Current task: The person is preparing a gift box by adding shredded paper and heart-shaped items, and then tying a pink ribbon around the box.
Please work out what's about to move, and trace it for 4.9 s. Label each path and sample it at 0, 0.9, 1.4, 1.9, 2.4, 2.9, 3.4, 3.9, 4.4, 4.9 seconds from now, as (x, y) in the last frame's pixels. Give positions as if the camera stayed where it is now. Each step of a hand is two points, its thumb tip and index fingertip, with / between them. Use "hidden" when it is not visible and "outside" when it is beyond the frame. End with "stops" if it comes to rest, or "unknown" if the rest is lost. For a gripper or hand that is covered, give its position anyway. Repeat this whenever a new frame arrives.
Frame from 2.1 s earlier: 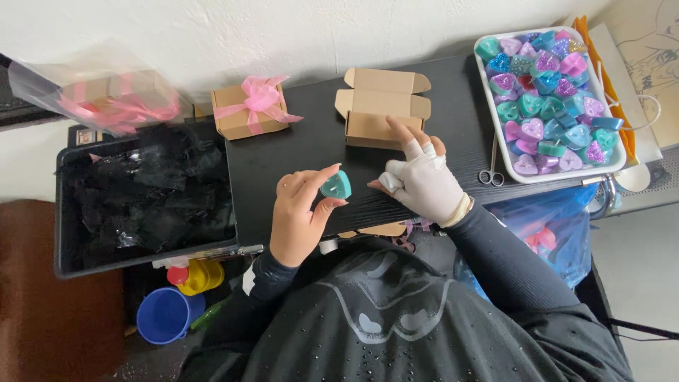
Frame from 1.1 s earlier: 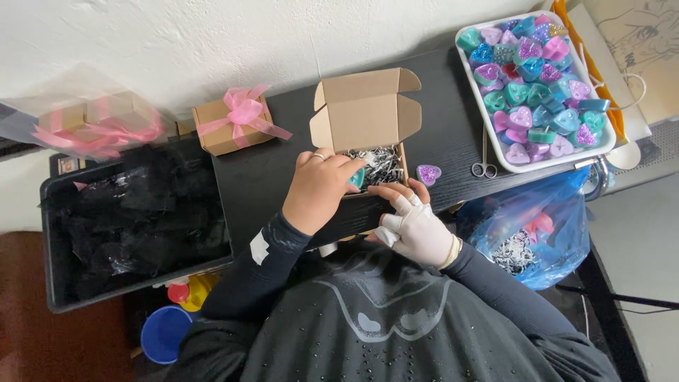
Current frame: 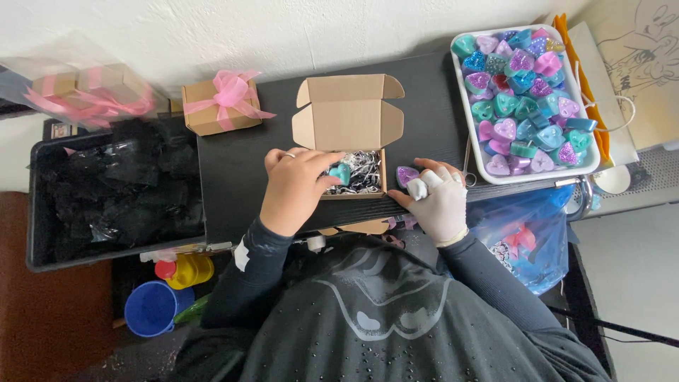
purple and teal heart-shaped candle: (407, 176) (370, 223) (369, 223) (379, 216) (383, 227) (376, 227) (371, 204) (347, 191) (381, 206) (370, 211)
white wipe cloth: (417, 189) (414, 196) (393, 223) (419, 213) (414, 190) (395, 227) (401, 203) (390, 203) (404, 201) (413, 208)
left hand: (338, 183)/(343, 159) (359, 231)/(373, 193) (363, 234)/(362, 167) (376, 235)/(375, 200) (376, 236)/(379, 195) (379, 242)/(369, 180) (374, 222)/(370, 193) (360, 206)/(334, 162) (387, 231)/(385, 185) (383, 239)/(375, 199)
right hand: (393, 193)/(418, 192) (398, 220)/(392, 198) (370, 240)/(373, 211) (390, 221)/(400, 204) (403, 192)/(403, 182) (383, 244)/(389, 234) (402, 208)/(397, 171) (395, 205)/(378, 182) (399, 203)/(372, 188) (407, 201)/(406, 201)

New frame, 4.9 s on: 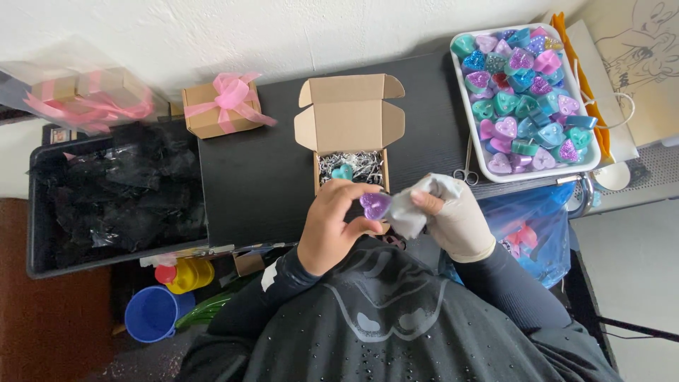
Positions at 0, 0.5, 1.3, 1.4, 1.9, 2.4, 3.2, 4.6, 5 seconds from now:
small brown cardboard box: (350, 168) (350, 168) (350, 168) (350, 168) (350, 168) (348, 165) (352, 163) (369, 184) (375, 196)
purple and teal heart-shaped candle: (375, 206) (362, 181) (365, 171) (364, 174) (366, 166) (362, 166) (362, 165) hidden hidden
white wipe cloth: (417, 204) (377, 211) (426, 222) (428, 223) (428, 191) (439, 167) (443, 176) hidden hidden
left hand: (388, 234)/(379, 194) (355, 191)/(366, 173) (358, 174)/(377, 163) (359, 180)/(376, 169) (342, 175)/(347, 159) (333, 168)/(330, 172) (338, 180)/(335, 165) (353, 206)/(334, 168) (367, 224)/(346, 181)
right hand: (411, 196)/(410, 196) (375, 230)/(366, 211) (409, 236)/(404, 213) (411, 236)/(406, 215) (398, 191)/(406, 185) (367, 178)/(373, 162) (358, 178)/(377, 162) (392, 214)/(408, 171) (403, 225)/(407, 178)

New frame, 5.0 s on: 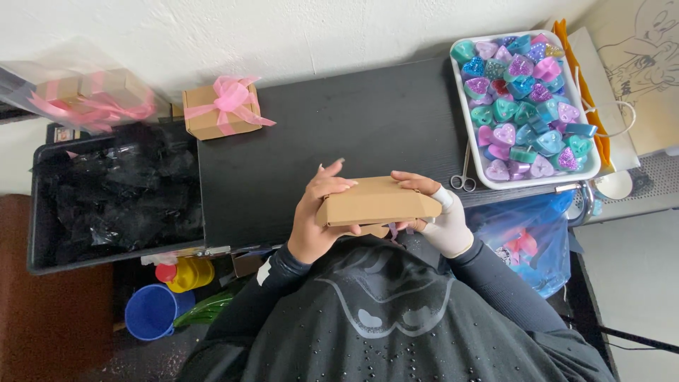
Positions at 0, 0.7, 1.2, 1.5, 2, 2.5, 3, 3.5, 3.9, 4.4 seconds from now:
small brown cardboard box: (375, 202) (375, 206) (377, 205) (372, 204) (372, 213) (385, 210) (372, 177) (374, 175) (380, 170) (380, 170)
white wipe cloth: hidden (450, 238) (438, 233) (439, 215) (429, 232) (443, 220) (456, 221) (435, 141) (452, 144) (452, 144)
left hand: (366, 230)/(346, 187) (363, 223)/(330, 170) (363, 224)/(336, 177) (359, 222)/(342, 189) (357, 239)/(345, 220) (369, 249)/(343, 170) (365, 207)/(342, 155) (366, 206)/(347, 152) (368, 206)/(348, 151) (392, 210)/(392, 199)
right hand: (402, 231)/(407, 184) (431, 221)/(407, 187) (421, 215)/(406, 189) (414, 231)/(402, 193) (397, 247)/(413, 212) (422, 244)/(411, 176) (454, 219)/(474, 190) (448, 154)/(445, 141) (501, 205)/(505, 202) (502, 244)/(528, 233)

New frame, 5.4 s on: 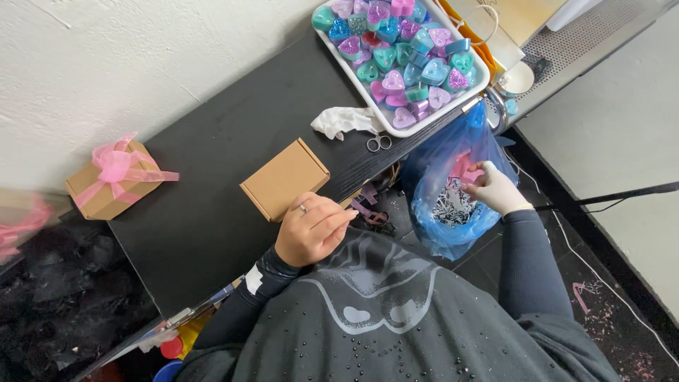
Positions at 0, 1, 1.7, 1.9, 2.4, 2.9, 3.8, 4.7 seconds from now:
small brown cardboard box: (284, 179) (284, 179) (284, 179) (284, 179) (284, 179) (284, 179) (284, 179) (252, 195)
pink satin ribbon: (468, 174) (473, 178) (462, 188) (438, 204) (367, 203) (290, 243) (285, 250) (289, 244)
left hand: (344, 219)/(352, 212) (349, 220)/(356, 210) (435, 205)/(451, 162) (444, 207)/(465, 175) (343, 240)/(339, 232) (273, 253)/(276, 231) (282, 251)/(298, 254) (251, 229)/(272, 228)
right hand: (463, 188)/(471, 173) (481, 169)/(482, 155) (462, 200)/(462, 186) (439, 212)/(440, 200) (407, 197)/(412, 191) (302, 233)/(304, 232) (301, 246)/(292, 247) (263, 239)/(247, 174)

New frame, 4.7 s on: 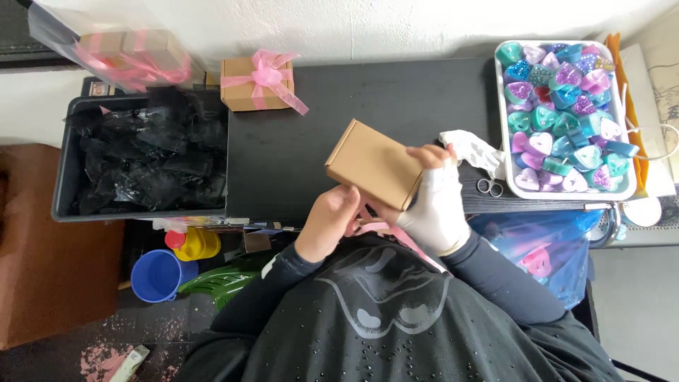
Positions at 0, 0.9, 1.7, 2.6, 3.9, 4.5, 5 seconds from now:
small brown cardboard box: (375, 166) (384, 192) (382, 184) (370, 187) stops
pink satin ribbon: (382, 227) (408, 235) (376, 206) (454, 183) (411, 193) (424, 202) (393, 195)
left hand: (362, 194)/(371, 203) (372, 186)/(350, 157) (398, 213)/(368, 128) (403, 230)/(423, 174) (392, 209)/(407, 178) (402, 222)/(408, 174) (403, 201)/(407, 163)
right hand: (374, 210)/(411, 150) (413, 171)/(404, 149) (383, 224)/(385, 175) (519, 145)/(478, 153) (414, 220)/(414, 208) (528, 248)/(530, 237) (376, 256)/(369, 253)

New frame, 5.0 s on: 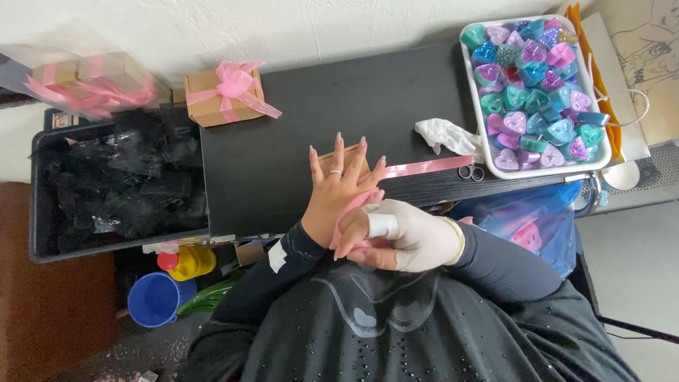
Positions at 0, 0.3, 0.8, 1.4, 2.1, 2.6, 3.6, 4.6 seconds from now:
small brown cardboard box: (348, 184) (351, 188) (375, 193) (378, 189) (378, 195) (380, 196) (401, 194) (382, 207)
pink satin ribbon: (371, 192) (365, 199) (366, 196) (370, 194) (370, 195) (369, 195) (391, 191) (385, 203)
left hand: (385, 195)/(385, 157) (373, 199)/(368, 151) (356, 188)/(367, 160) (358, 182)/(361, 163) (347, 181)/(358, 159) (351, 171)/(353, 157) (336, 176)/(341, 165) (344, 201)/(368, 199)
right hand: (357, 258)/(349, 256) (389, 153)/(388, 144) (386, 159)/(389, 155) (405, 185)/(419, 199) (409, 214)/(414, 230) (416, 215)/(417, 227) (440, 203)/(450, 217) (434, 200)/(446, 216)

